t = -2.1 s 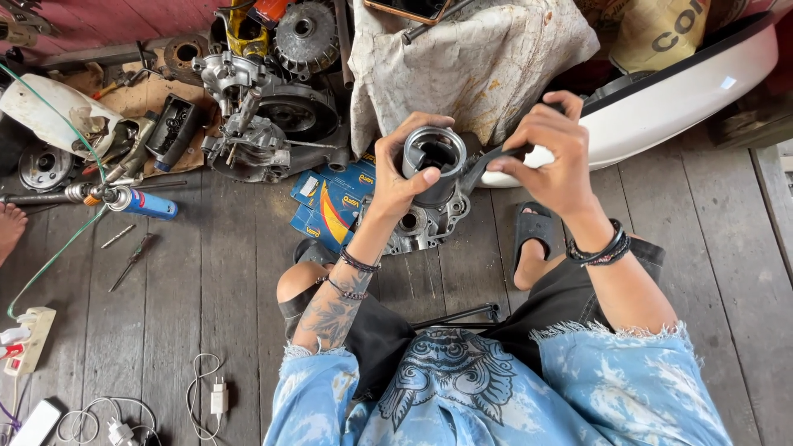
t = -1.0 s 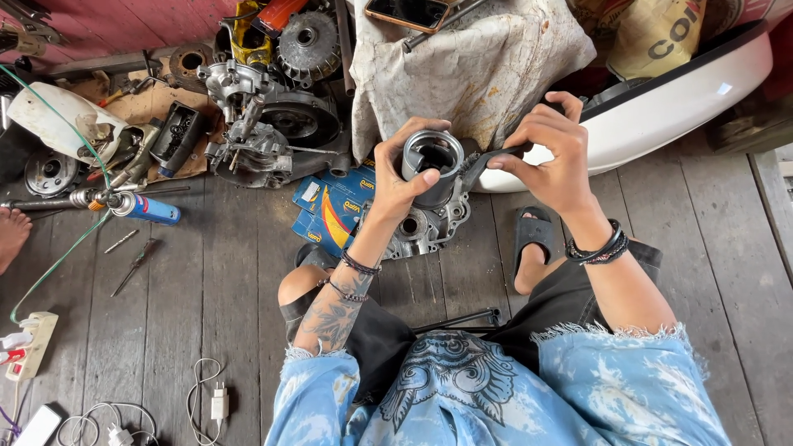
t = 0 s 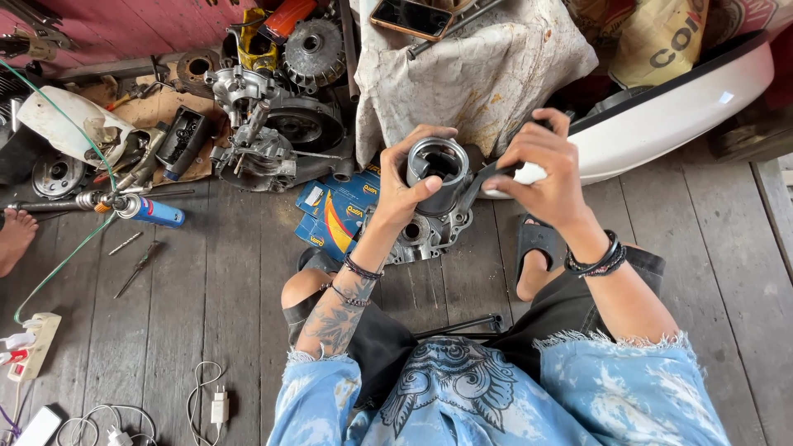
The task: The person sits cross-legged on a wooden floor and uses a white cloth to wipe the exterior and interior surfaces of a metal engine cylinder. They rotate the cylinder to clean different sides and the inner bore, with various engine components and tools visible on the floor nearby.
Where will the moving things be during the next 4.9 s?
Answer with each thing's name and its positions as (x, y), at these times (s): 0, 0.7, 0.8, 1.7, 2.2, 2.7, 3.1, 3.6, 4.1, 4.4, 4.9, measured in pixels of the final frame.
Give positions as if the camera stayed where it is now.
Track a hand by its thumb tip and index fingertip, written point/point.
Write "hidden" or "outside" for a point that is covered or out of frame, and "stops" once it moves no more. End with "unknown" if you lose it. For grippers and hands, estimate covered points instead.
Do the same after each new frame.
left hand: (441, 183)/(453, 134) (432, 173)/(448, 115) (436, 165)/(447, 114) (412, 141)/(444, 113) (409, 136)/(442, 115) (407, 138)/(438, 114) (409, 138)/(442, 119) (416, 140)/(448, 122) stops
right hand: (478, 188)/(499, 173) (483, 183)/(505, 167) (489, 170)/(510, 161) (489, 163)/(510, 153) (472, 183)/(492, 168) (467, 185)/(486, 175) (467, 185)/(485, 176) (476, 178)/(495, 170) (483, 174)/(501, 162) (467, 188)/(483, 180) (473, 186)/(490, 174)

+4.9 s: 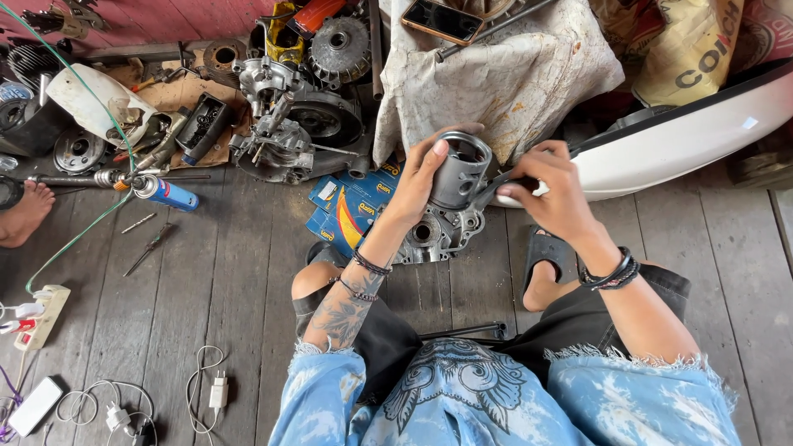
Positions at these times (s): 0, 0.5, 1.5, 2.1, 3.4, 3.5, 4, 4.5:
dark long-handled brush: (512, 177) (527, 172) (515, 176) (524, 173) (531, 168) (524, 173) (511, 183) (512, 181)
right hand: (496, 191)/(512, 180) (509, 181)/(528, 174) (494, 191)/(508, 186) (506, 184)/(523, 179) (513, 178)/(531, 174) (505, 187)/(522, 178) (489, 197)/(510, 188) (489, 199)/(509, 189)

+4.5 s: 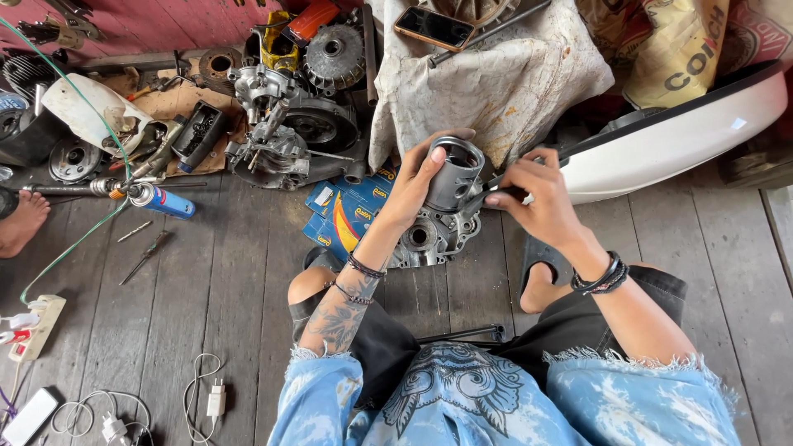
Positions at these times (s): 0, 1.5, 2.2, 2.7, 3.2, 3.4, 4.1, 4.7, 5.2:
left hand: (443, 145)/(469, 131) (440, 144)/(469, 126) (451, 154)/(467, 120) (451, 152)/(452, 110) (456, 157)/(452, 113) (461, 161)/(456, 115) (470, 172)/(451, 113) (475, 178)/(459, 122) (478, 181)/(461, 127)
right hand: (482, 202)/(502, 192) (482, 199)/(500, 193) (493, 191)/(514, 184) (486, 195)/(507, 190) (485, 190)/(507, 184) (486, 191)/(508, 184) (489, 185)/(513, 179) (479, 197)/(502, 189) (476, 200)/(502, 193)

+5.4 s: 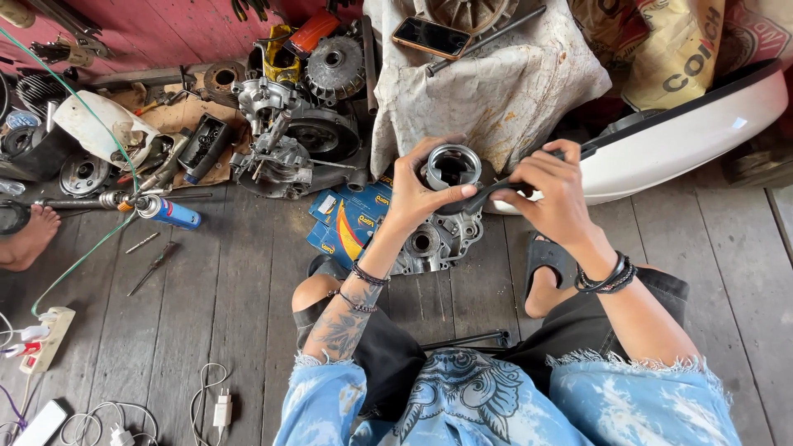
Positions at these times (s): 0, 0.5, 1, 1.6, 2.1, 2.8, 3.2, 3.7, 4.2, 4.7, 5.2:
dark long-handled brush: (517, 181) (517, 182) (499, 201) (508, 191) (520, 184) (511, 189) (517, 186) (525, 181) (528, 179) (517, 193) (527, 179)
left hand: (475, 190)/(459, 138) (470, 179)/(464, 144) (461, 167)/(457, 134) (466, 173)/(465, 144) (472, 180)/(469, 140) (442, 154)/(458, 131) (451, 161)/(465, 136) (475, 184)/(481, 147) (473, 184)/(478, 157) stops
right hand: (487, 195)/(513, 188) (489, 195)/(512, 186) (473, 209)/(495, 201) (482, 200)/(502, 194) (492, 191)/(516, 185) (483, 201)/(508, 195) (487, 200)/(511, 193) (498, 189)/(520, 182) (500, 187)/(522, 182) (486, 205)/(508, 199) (503, 183)/(524, 183)

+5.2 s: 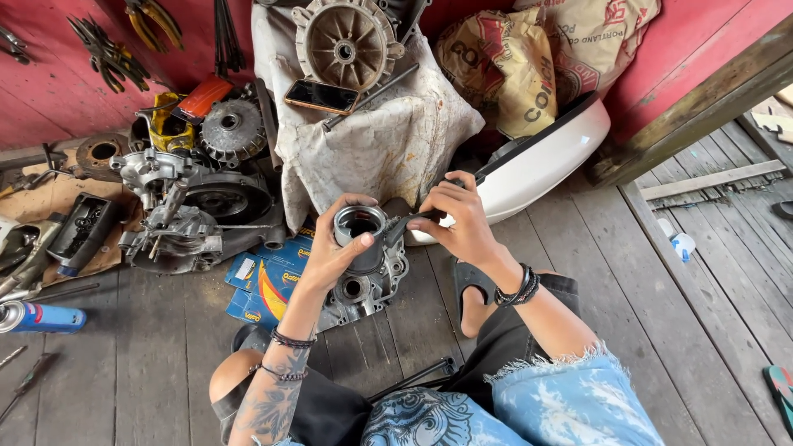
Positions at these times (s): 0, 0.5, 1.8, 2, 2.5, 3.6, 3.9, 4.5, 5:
silver metal piston: (361, 237) (361, 233) (419, 336) (427, 366) (427, 408) (434, 408) (441, 414) (440, 408) (434, 405)
dark long-handled brush: (425, 216) (422, 224) (466, 352) (482, 358) (486, 405) (483, 404) (499, 397) (503, 406) (498, 394)
left hand: (374, 230)/(374, 201) (368, 220)/(370, 190) (395, 312)/(414, 286) (407, 348)/(417, 309) (420, 406)/(419, 359) (432, 411)/(419, 354) (432, 412)/(432, 358) (427, 401)/(430, 353) (424, 397)/(426, 355)
right hand: (405, 222)/(424, 219) (400, 239)/(419, 228) (442, 354)/(460, 356) (468, 360)/(473, 349) (463, 422)/(472, 402) (468, 431)/(478, 403) (487, 421)/(495, 394) (481, 413)/(497, 401) (479, 392)/(496, 395)

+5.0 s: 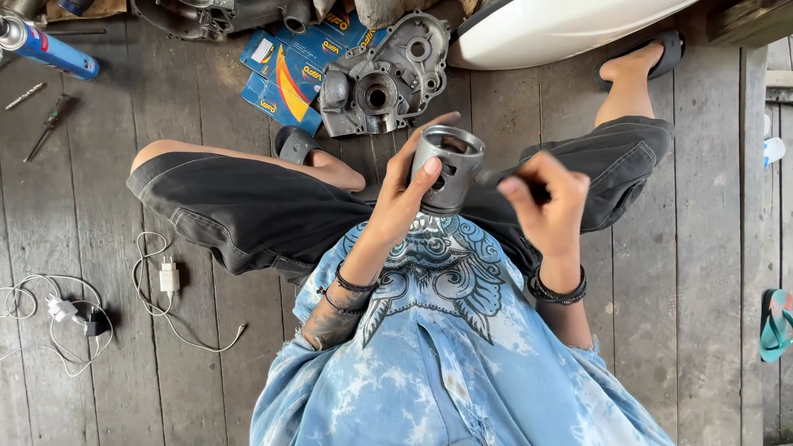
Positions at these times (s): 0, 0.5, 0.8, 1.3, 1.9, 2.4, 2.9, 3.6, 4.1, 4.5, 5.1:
silver metal piston: (445, 170) (454, 170) (457, 166) (474, 169) (474, 168) (484, 172) (468, 171) (459, 159) (449, 160) (455, 159) (469, 164)
dark long-handled brush: (518, 186) (513, 194) (515, 189) (504, 206) (503, 207) (508, 207) (524, 194) (529, 182) (500, 205) (502, 204) (517, 204)
left hand: (435, 155)/(450, 114) (449, 155)/(463, 115) (456, 151)/(470, 113) (474, 153)/(487, 120) (474, 152)/(488, 115) (486, 157)/(499, 123) (469, 157)/(487, 123) (446, 140)/(472, 94) (435, 143)/(458, 96) (442, 145)/(465, 101) (455, 145)/(483, 105)
right hand: (498, 176)/(514, 190) (493, 190)/(507, 200) (502, 182)/(512, 196) (490, 199)/(499, 209) (490, 199)/(497, 208) (492, 202)/(501, 209) (510, 189)/(519, 198) (509, 174)/(525, 188) (486, 198)/(502, 209) (492, 195)/(507, 207) (503, 207)/(518, 207)

